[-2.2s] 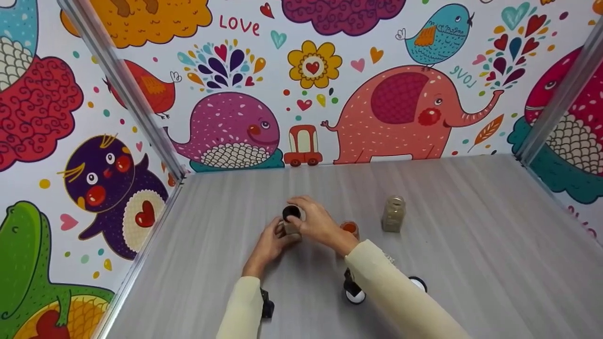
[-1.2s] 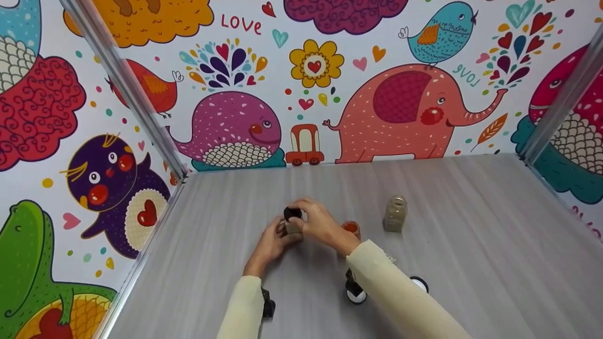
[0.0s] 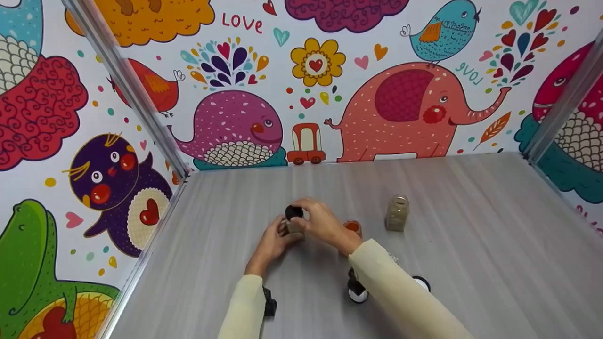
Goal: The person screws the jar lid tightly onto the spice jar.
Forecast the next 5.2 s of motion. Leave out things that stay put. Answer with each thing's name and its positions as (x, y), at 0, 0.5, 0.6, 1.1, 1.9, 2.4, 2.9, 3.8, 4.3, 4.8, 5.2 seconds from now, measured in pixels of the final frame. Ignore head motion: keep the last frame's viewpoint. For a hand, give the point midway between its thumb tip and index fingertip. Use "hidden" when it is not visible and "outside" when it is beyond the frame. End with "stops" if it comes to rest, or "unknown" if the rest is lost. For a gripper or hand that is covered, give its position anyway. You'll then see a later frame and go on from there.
left hand: (298, 227) (298, 227) (299, 227) (298, 228) (297, 227) (298, 227) (298, 228) (286, 234) (302, 248) (323, 254) (332, 251)
right hand: (290, 217) (290, 217) (290, 217) (289, 216) (289, 218) (290, 217) (290, 217) (293, 222) (299, 247) (312, 272) (330, 283)

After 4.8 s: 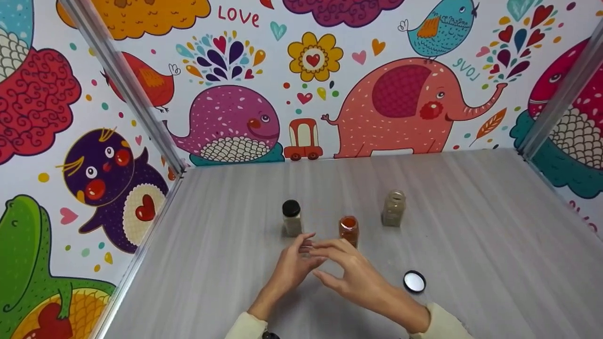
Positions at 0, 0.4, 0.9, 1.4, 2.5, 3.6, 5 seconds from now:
black jar lid: (354, 288) (354, 288) (354, 288) (354, 288) (355, 283) (366, 255) (364, 224)
left hand: (320, 249) (329, 246) (338, 242) (344, 234) (351, 235) stops
right hand: (309, 267) (327, 277) (344, 283) (353, 287) (353, 290) (364, 258) (360, 229)

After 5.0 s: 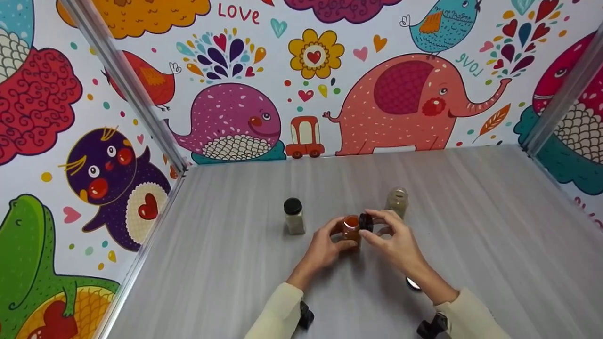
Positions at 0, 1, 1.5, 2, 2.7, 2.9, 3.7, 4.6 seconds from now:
black jar lid: (366, 222) (355, 217) (353, 219) stops
right hand: (362, 226) (353, 221) (350, 223) (350, 226) (347, 227) (348, 227) (349, 225) (351, 223)

